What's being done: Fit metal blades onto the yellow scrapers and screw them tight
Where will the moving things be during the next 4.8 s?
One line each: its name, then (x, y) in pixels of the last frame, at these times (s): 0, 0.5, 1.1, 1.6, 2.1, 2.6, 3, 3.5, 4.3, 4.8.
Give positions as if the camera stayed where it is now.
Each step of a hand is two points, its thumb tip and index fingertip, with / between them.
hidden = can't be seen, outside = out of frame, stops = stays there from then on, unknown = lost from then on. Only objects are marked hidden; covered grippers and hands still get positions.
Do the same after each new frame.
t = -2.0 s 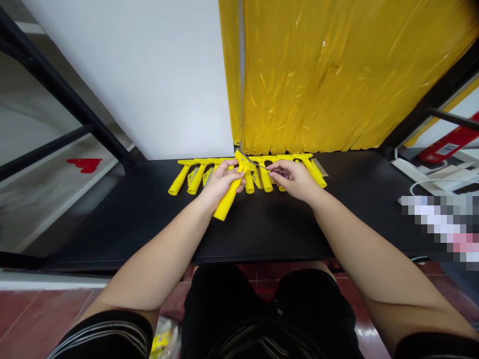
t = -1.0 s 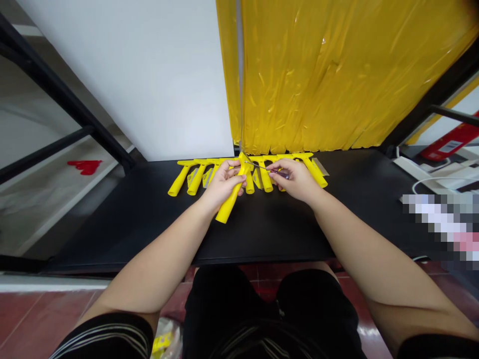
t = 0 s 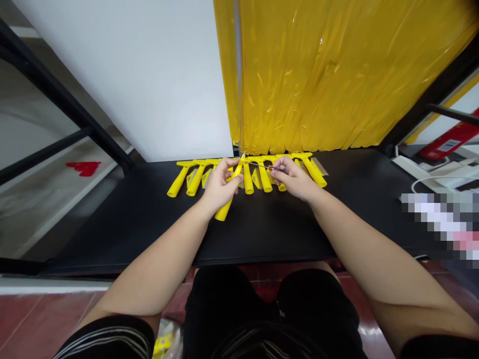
yellow scraper: (232, 186) (230, 186) (229, 187) (231, 186) (231, 184) (223, 180) (219, 177) (239, 186) (329, 150) (327, 161)
small screwdriver: (265, 168) (264, 168) (263, 167) (264, 168) (265, 169) (262, 170) (250, 209) stops
right hand: (268, 172)/(274, 169) (268, 173)/(271, 171) (272, 164)/(275, 175) (272, 164)/(275, 176) (266, 168)/(278, 180) (266, 171)/(275, 183) (259, 208)/(257, 209) (245, 198)/(246, 187) (324, 158)/(324, 158) (323, 165)/(325, 167)

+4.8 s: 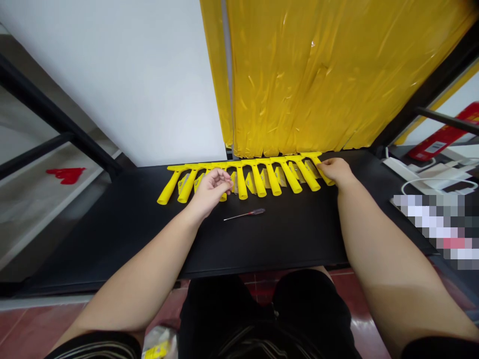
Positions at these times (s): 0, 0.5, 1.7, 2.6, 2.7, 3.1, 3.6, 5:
yellow scraper: (305, 173) (305, 173) (303, 171) (245, 189) (241, 186) (229, 183) (228, 187) (230, 193)
yellow clamp plate: hidden hidden hidden (311, 170) (311, 170) (310, 171) (309, 174) (268, 212)
metal blade: (314, 171) (314, 171) hidden hidden hidden hidden (311, 172) (266, 208)
left hand: (235, 185)/(229, 181) (232, 184)/(226, 180) (228, 182)/(222, 178) (252, 188)/(252, 186) (247, 184)/(246, 185) (237, 177)/(234, 180) (238, 179)/(233, 180) (240, 185)/(237, 189)
right hand: (317, 168)/(319, 169) (319, 168)/(320, 169) (298, 175)/(307, 169) (251, 197)/(255, 190) (265, 183)/(266, 181) (310, 165)/(310, 164) (311, 178)/(310, 180) (276, 219)/(269, 214)

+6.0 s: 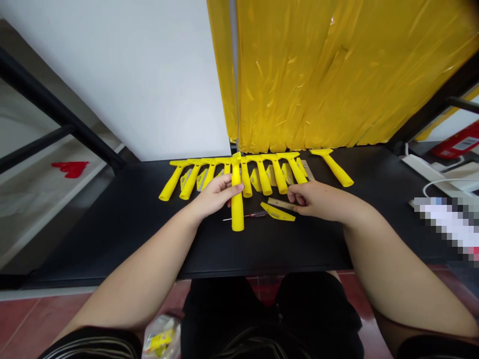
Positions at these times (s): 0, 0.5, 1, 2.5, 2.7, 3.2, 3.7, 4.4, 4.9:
yellow scraper: (237, 191) (237, 191) (238, 190) (236, 188) (236, 188) (236, 188) (240, 184) (248, 193) (249, 195)
yellow clamp plate: (278, 212) (274, 211) (273, 209) (313, 216) stops
metal blade: (282, 204) (274, 201) (274, 201) (278, 206) (279, 206) (283, 205) (284, 188) (283, 180) (286, 184)
left hand: (246, 186)/(243, 189) (247, 187)/(244, 189) (247, 187)/(242, 190) (246, 190)/(243, 191) (245, 190)/(243, 190) (246, 191)/(245, 191) (245, 193)/(237, 196) (247, 202)/(249, 193) (247, 203)/(250, 194)
right hand: (296, 209)/(294, 207) (286, 220)/(281, 214) (291, 217)/(280, 210) (293, 213)/(293, 208) (293, 213)/(291, 207) (291, 208)/(291, 209) (284, 192)/(288, 193) (280, 187)/(285, 182) (280, 177)/(287, 183)

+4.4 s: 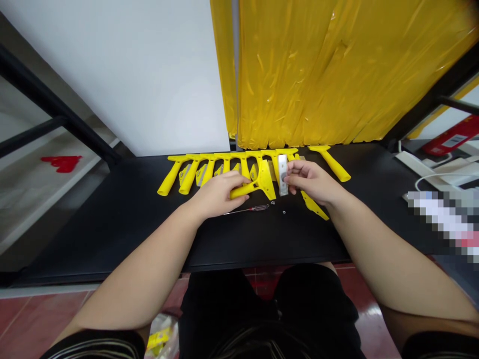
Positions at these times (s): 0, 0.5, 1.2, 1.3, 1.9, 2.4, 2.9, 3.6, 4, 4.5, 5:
yellow clamp plate: (314, 206) (314, 206) (314, 206) (314, 206) (314, 206) (314, 206) (314, 206) (314, 206) (314, 206) (298, 196) (272, 183)
metal blade: (283, 175) (286, 178) (283, 182) (285, 178) (274, 176) (274, 181) (276, 186) (267, 185) (265, 184) (266, 182) (271, 192)
left hand: (247, 196)/(250, 187) (248, 197)/(250, 188) (247, 198)/(252, 189) (247, 198)/(252, 189) (248, 198)/(251, 189) (248, 198)/(253, 188) (249, 200)/(256, 190) (246, 199)/(265, 186) (244, 199)/(264, 181) (245, 196)/(255, 181) (251, 200)/(260, 185)
right hand: (280, 180)/(285, 176) (281, 171)/(288, 177) (279, 178)/(282, 177) (282, 174)/(283, 173) (273, 184)/(282, 172) (269, 192)/(274, 183) (266, 189)/(271, 190) (278, 183)/(283, 185) (307, 209)/(310, 197) (292, 199)/(299, 194) (268, 180)/(281, 173)

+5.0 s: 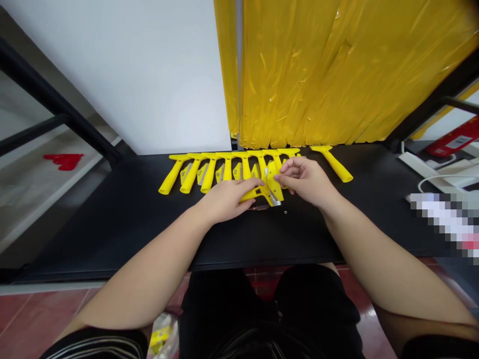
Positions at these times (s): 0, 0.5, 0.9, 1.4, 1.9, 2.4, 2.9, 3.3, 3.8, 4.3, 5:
yellow clamp plate: (274, 182) (270, 186) (269, 185) (270, 186) (269, 184) (269, 184) (259, 183) (260, 187) (266, 193) (271, 198) (260, 189)
metal blade: (272, 191) (275, 189) (275, 185) (276, 185) (276, 184) (275, 185) (266, 184) (266, 187) (271, 194) (277, 198) (267, 188)
tiny screw: (285, 211) (285, 211) (285, 211) (285, 211) (285, 211) (285, 211) (285, 211) (285, 212) (276, 182) hidden hidden
left hand: (252, 200)/(262, 185) (252, 200)/(265, 186) (252, 200)/(264, 190) (253, 199)/(267, 189) (252, 195)/(270, 186) (252, 195)/(269, 184) (248, 192)/(259, 183) (248, 195)/(258, 189) (251, 201)/(264, 196) (256, 203)/(269, 200) (247, 196)/(258, 190)
right hand: (269, 179)/(282, 173) (264, 185)/(275, 182) (274, 175)/(278, 175) (266, 190)/(274, 185) (267, 185)/(274, 182) (271, 181)/(276, 181) (277, 207)/(274, 203) (288, 217)/(286, 215) (275, 184)/(277, 187) (266, 190)/(276, 179) (274, 205)/(271, 202)

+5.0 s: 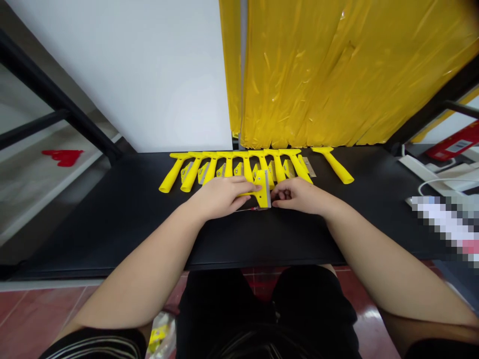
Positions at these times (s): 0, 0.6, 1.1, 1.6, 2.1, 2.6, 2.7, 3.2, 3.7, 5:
yellow scraper: (249, 192) (248, 189) (252, 185) (254, 185) (255, 187) (254, 186) (253, 186) (247, 178) (234, 185) (243, 195)
yellow clamp plate: (262, 188) (260, 184) (264, 179) (266, 180) (267, 182) (267, 181) (266, 180) (262, 170) (249, 158) (263, 173)
metal blade: (268, 188) (266, 184) (270, 174) (272, 175) (274, 178) (275, 180) (273, 179) (268, 165) (251, 151) (266, 165)
left hand: (248, 196)/(259, 190) (249, 193)/(259, 186) (252, 191)/(263, 181) (256, 191)/(265, 181) (255, 192)/(268, 187) (253, 192)/(266, 190) (252, 192)/(265, 189) (252, 183)/(258, 178) (247, 168)/(238, 161) (259, 182)/(250, 175)
right hand: (274, 205)/(272, 203) (271, 185)/(273, 187) (262, 192)/(276, 184) (263, 190)/(270, 178) (264, 194)/(272, 180) (272, 175)/(275, 179) (275, 176)/(275, 183) (276, 206)/(273, 208) (271, 196)/(271, 198) (271, 182)/(280, 175)

